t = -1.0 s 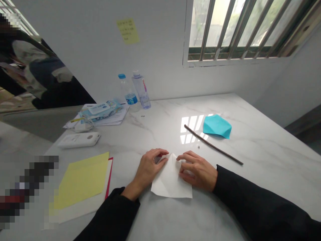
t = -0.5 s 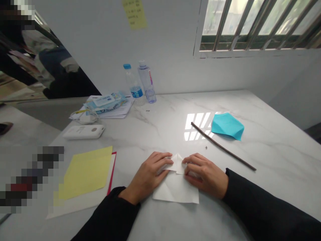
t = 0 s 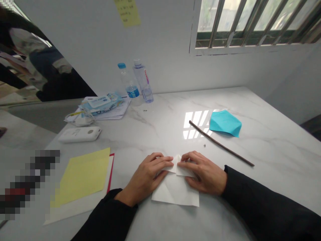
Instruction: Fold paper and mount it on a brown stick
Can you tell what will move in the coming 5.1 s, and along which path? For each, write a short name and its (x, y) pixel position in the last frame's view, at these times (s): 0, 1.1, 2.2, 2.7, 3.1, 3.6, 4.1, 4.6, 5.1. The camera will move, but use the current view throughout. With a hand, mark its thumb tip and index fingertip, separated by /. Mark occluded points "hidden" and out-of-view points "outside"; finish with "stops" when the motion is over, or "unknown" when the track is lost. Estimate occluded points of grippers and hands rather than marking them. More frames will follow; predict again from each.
white paper sheet: (176, 183) (179, 187) (180, 187) (180, 188) (181, 188) (180, 188) (185, 188) (186, 182) (183, 189)
left hand: (167, 171)/(175, 166) (168, 178)/(175, 170) (169, 180)/(176, 173) (168, 180)/(177, 168) (169, 189)/(177, 168) (157, 192)/(162, 169) (174, 171)/(183, 166) (171, 174)/(178, 168) (171, 175)/(183, 168)
right hand: (189, 178)/(177, 167) (186, 179)/(177, 165) (186, 179)/(178, 168) (186, 179)/(176, 167) (186, 179)/(176, 167) (186, 178)/(176, 169) (188, 174)/(180, 166) (207, 162)/(194, 165) (199, 172)/(192, 176)

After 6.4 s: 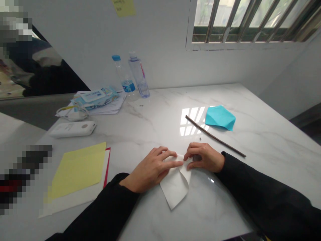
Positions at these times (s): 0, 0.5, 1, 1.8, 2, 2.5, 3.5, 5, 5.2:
white paper sheet: (175, 181) (175, 181) (175, 182) (177, 168) (176, 168) (175, 168) (175, 167) (175, 164) (176, 164)
left hand: (170, 167)/(183, 165) (170, 168)/(182, 169) (170, 168)/(181, 169) (167, 164)/(175, 158) (167, 164)/(174, 159) (167, 164)/(176, 159) stops
right hand: (186, 169)/(185, 162) (190, 160)/(186, 159) (189, 161)/(189, 161) (188, 164)/(177, 163) (187, 166)/(178, 167) (189, 169)/(178, 171) (189, 171)/(183, 171) (188, 166)/(187, 165) (188, 167)/(189, 165)

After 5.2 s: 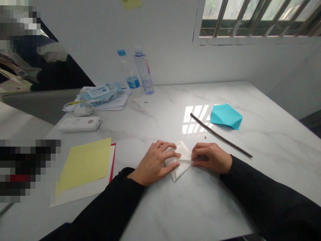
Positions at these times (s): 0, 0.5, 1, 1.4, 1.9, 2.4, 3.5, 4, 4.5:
left hand: (179, 164)/(182, 158) (182, 167)/(183, 159) (177, 162)/(184, 157) (178, 162)/(182, 156) (181, 166)/(180, 158) (183, 165)/(182, 149) (187, 173)/(187, 148) (185, 171)/(181, 144) (185, 165)/(182, 141)
right hand: (192, 164)/(193, 163) (196, 163)/(196, 165) (192, 161)/(194, 161) (198, 161)/(197, 161) (200, 158)/(200, 152) (193, 148)/(195, 150) (190, 149)/(188, 137) (189, 153)/(184, 142) (192, 155)/(182, 149)

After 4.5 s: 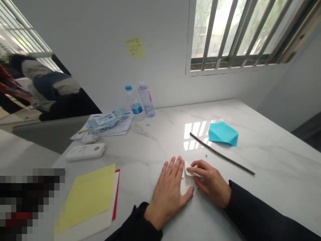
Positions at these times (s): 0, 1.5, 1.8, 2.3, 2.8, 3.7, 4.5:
left hand: (191, 189)/(186, 162) (193, 188)/(189, 162) (193, 189)/(189, 162) (193, 189)/(190, 162) (194, 187)/(188, 162) (188, 191)/(188, 177) (188, 190)/(189, 185)
right hand: (197, 176)/(186, 171) (197, 179)/(187, 172) (196, 181)/(187, 175) (196, 180)/(186, 173) (195, 180)/(189, 179) stops

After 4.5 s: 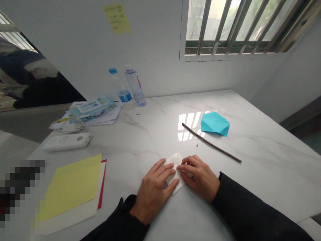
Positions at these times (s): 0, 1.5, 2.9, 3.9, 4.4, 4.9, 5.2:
white paper sheet: (175, 173) (190, 232) (167, 150) (166, 149) stops
left hand: (176, 179)/(177, 174) (185, 220)/(191, 211) (167, 148)/(165, 144) stops
right hand: (182, 171)/(176, 171) (205, 225)/(198, 230) (197, 145)/(193, 145) (195, 145)/(193, 146) (197, 147)/(193, 147) (195, 156)/(192, 152) (194, 155)/(193, 154)

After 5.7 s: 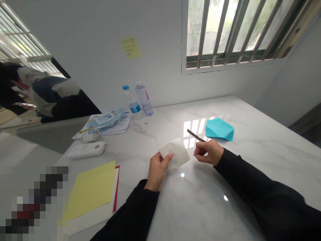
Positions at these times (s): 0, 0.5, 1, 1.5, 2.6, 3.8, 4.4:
white paper sheet: (175, 154) (176, 155) (178, 155) (179, 156) (181, 158) (182, 160) (187, 171)
left hand: (174, 152)/(173, 150) (175, 153)/(175, 150) (177, 153)/(176, 150) (180, 155)/(179, 153) (183, 159)/(182, 157) (177, 164)/(182, 161) (187, 192)/(190, 175)
right hand: (197, 156)/(199, 157) (192, 156)/(193, 154) (192, 146)/(192, 145) (189, 146)/(190, 146) (190, 146)/(190, 148) (194, 152)/(192, 150) (195, 168)/(192, 162)

